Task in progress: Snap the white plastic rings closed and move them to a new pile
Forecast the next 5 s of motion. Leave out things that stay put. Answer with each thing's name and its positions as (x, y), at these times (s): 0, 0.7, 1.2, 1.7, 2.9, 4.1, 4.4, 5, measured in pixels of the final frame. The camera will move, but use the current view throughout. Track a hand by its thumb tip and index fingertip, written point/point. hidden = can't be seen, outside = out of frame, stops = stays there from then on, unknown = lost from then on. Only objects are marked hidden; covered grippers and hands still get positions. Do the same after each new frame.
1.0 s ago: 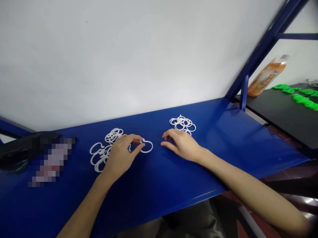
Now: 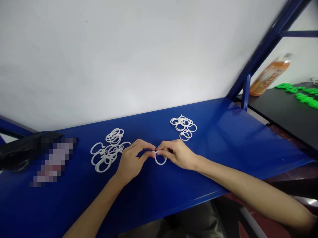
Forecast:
white plastic ring: (160, 157) (176, 131) (178, 134) hidden hidden hidden hidden hidden
white plastic ring: (126, 147) (127, 145) (134, 146) (144, 141) (176, 132) hidden hidden hidden
white plastic ring: hidden hidden hidden hidden hidden (159, 156) (164, 160) (163, 157)
left hand: (154, 149)/(154, 150) (128, 146)/(130, 139) (135, 149)/(138, 141) (146, 147)/(147, 147) (140, 142)/(135, 136) (153, 151)/(153, 147) (155, 150)/(155, 148) (161, 155)/(161, 154)
right hand: (158, 152)/(157, 154) (178, 128)/(176, 127) (180, 126)/(180, 123) (163, 145)/(160, 138) (176, 128)/(172, 128) (159, 152)/(153, 141) (160, 148)/(157, 149) (161, 146)/(161, 148)

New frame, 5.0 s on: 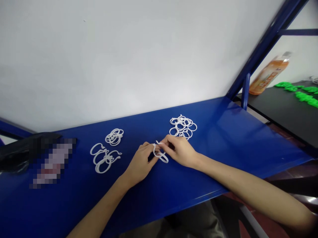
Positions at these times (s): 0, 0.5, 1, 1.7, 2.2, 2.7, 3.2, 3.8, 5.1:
white plastic ring: (158, 150) (159, 147) (160, 146) (160, 157) (160, 159) (161, 161) (196, 119) hidden (197, 126)
white plastic ring: (163, 157) (160, 156) (159, 166) (144, 154) (143, 157) (148, 154) (144, 150) (150, 149) (160, 157)
left hand: (160, 155)/(161, 154) (159, 152)/(155, 140) (162, 157)/(158, 137) (157, 150)/(156, 151) (153, 151)/(157, 151) (157, 152)/(157, 151) (142, 145)/(139, 139) (147, 145)/(147, 143) (151, 148)/(153, 151)
right hand: (160, 146)/(161, 148) (161, 143)/(163, 146) (163, 140)/(165, 143) (158, 152)/(162, 155) (158, 153)/(159, 155) (159, 156)/(156, 158) (201, 116)/(200, 115) (181, 119)/(182, 120) (159, 153)/(159, 154)

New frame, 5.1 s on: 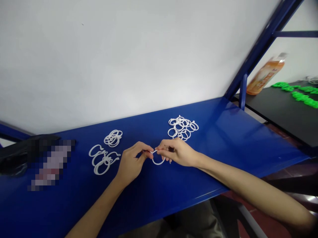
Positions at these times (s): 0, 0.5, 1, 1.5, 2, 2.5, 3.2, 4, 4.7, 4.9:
white plastic ring: (158, 157) (160, 157) (164, 140) (195, 126) (196, 127) (196, 128) (196, 128) (196, 128) hidden hidden
white plastic ring: hidden hidden hidden (124, 136) (136, 136) (157, 147) (155, 151) (160, 146) (173, 125) (164, 127)
left hand: (149, 149)/(152, 152) (149, 151)/(154, 153) (144, 142)/(141, 134) (127, 140)/(127, 137) (135, 137)/(130, 139) (150, 153)/(156, 160) (153, 148)/(153, 146) (148, 144)/(147, 141) (131, 141)/(130, 140) (133, 140)/(130, 141)
right hand: (157, 153)/(158, 155) (158, 152)/(157, 155) (165, 136)/(163, 137) (196, 122)/(197, 123) (187, 117)/(189, 118) (159, 140)/(156, 145) (158, 148)/(158, 144) (161, 143)/(158, 142) (178, 121)/(177, 120) (177, 121)/(176, 120)

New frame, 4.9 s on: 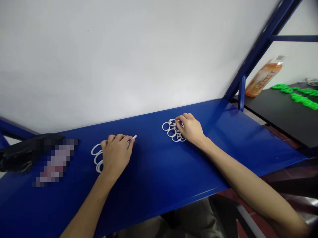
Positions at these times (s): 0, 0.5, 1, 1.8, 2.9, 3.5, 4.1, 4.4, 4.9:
white plastic ring: (133, 138) (153, 146) (157, 145) (159, 151) hidden hidden hidden hidden hidden
white plastic ring: hidden hidden (141, 150) hidden (158, 154) (156, 150) (159, 150) (160, 156) (158, 154)
left hand: (133, 139)/(131, 140) (157, 152)/(153, 155) (154, 150)/(152, 142) (153, 148)/(152, 147) (153, 148)/(152, 151) (153, 148)/(153, 144) (153, 148)/(153, 147) (152, 149)/(154, 153) (149, 148)/(155, 151)
right hand: (177, 121)/(176, 121) (154, 151)/(157, 152) (160, 142)/(157, 139) (159, 147)/(159, 148) (155, 152)/(154, 149) (157, 148)/(157, 149) (159, 147)/(155, 143) (159, 149)/(156, 152) (159, 147)/(158, 150)

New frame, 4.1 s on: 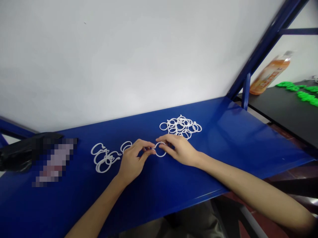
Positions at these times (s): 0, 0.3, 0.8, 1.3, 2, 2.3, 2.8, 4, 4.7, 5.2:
white plastic ring: (160, 149) (161, 156) (160, 154) (164, 147) (192, 125) hidden hidden hidden hidden hidden
white plastic ring: hidden hidden hidden hidden (134, 146) (142, 143) (157, 149) (161, 156) (185, 121) hidden
white plastic ring: (126, 147) (126, 147) (126, 147) (126, 147) (126, 147) (126, 147) (126, 147) (126, 147) (131, 149) (152, 147)
left hand: (154, 148)/(154, 147) (153, 149)/(155, 153) (150, 147)/(157, 151) (153, 147)/(153, 143) (132, 142)/(133, 142) (137, 140)/(135, 144) (151, 145)/(151, 148) (152, 148)/(155, 151) (132, 144)/(136, 141) (145, 144)/(143, 149)
right hand: (160, 147)/(156, 142) (161, 149)/(158, 152) (161, 147)/(159, 150) (163, 143)/(161, 143) (190, 123)/(189, 123) (173, 129)/(173, 127) (158, 147)/(160, 147) (160, 152)/(158, 154) (185, 119)/(183, 118) (159, 147)/(160, 143)

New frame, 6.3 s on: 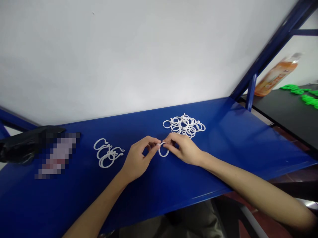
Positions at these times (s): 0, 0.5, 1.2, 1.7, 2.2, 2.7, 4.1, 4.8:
white plastic ring: (163, 149) (164, 152) (186, 118) hidden hidden hidden hidden hidden
white plastic ring: hidden hidden hidden hidden (119, 154) (144, 141) (163, 138) (185, 119)
white plastic ring: hidden hidden hidden hidden hidden hidden (114, 153) (121, 158)
left hand: (158, 145)/(159, 144) (158, 146)/(162, 149) (124, 141)/(132, 138) (113, 139)/(122, 133) (124, 147)/(123, 149) (141, 135)/(140, 136) (146, 140)/(146, 139) (128, 142)/(130, 141)
right hand: (164, 145)/(165, 146) (166, 148)/(164, 150) (187, 113)/(184, 114) (181, 113)/(179, 113) (160, 141)/(157, 140) (158, 145)/(154, 139) (165, 134)/(163, 134) (181, 115)/(182, 116)

